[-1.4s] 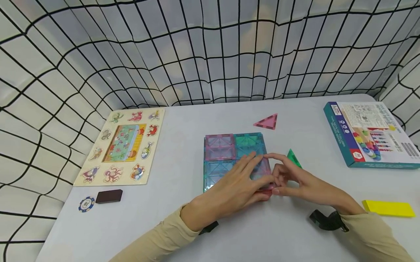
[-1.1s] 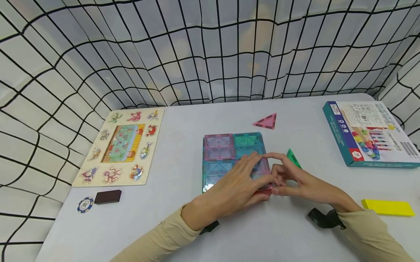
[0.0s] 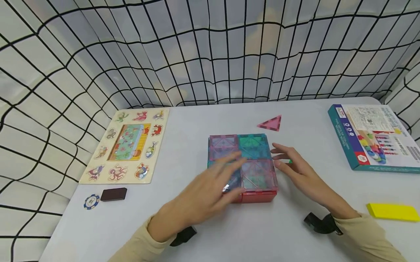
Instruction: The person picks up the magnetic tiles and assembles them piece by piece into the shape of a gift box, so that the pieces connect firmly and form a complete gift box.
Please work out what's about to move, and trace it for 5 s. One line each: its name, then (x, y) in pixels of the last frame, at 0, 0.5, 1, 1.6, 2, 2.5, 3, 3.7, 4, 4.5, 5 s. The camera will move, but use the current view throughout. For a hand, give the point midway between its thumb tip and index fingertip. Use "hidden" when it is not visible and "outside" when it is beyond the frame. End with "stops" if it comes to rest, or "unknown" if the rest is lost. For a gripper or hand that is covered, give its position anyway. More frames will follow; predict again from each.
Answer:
left hand: (236, 174) (202, 151) (203, 149) (199, 169) (204, 180) (201, 178) (200, 174) (198, 157) (203, 150) (205, 150) unknown
right hand: (264, 154) (258, 152) (255, 150) (211, 190) (213, 187) (215, 188) (215, 187) (258, 135) (266, 126) (261, 130) (266, 126)

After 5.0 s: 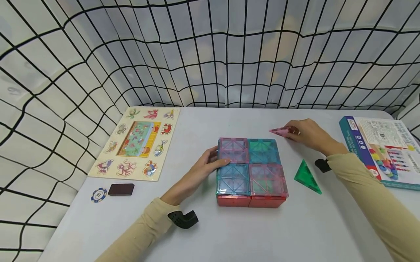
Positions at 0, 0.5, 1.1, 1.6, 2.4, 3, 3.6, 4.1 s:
pink triangular magnetic tile: (283, 132) (283, 124) (269, 160) stops
green triangular magnetic tile: (306, 177) (306, 177) (306, 177) (306, 177) (308, 175) (305, 169) (306, 169) (313, 158)
right hand: (276, 132) (282, 126) (266, 163) (282, 157) (295, 173) (289, 167) (294, 167) (306, 154)

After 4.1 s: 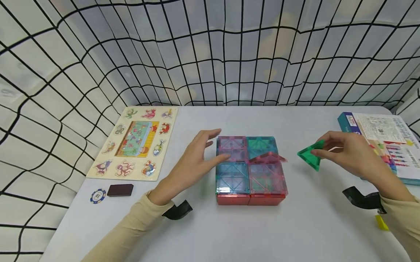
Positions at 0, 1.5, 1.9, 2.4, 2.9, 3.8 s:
pink triangular magnetic tile: (268, 158) (230, 157) stops
green triangular magnetic tile: (312, 155) (275, 149) (268, 156) stops
left hand: (218, 144) (213, 160) (212, 158) (212, 159) (213, 161) (210, 157)
right hand: (305, 151) (276, 147) (268, 157) (270, 159) (270, 161) (277, 153)

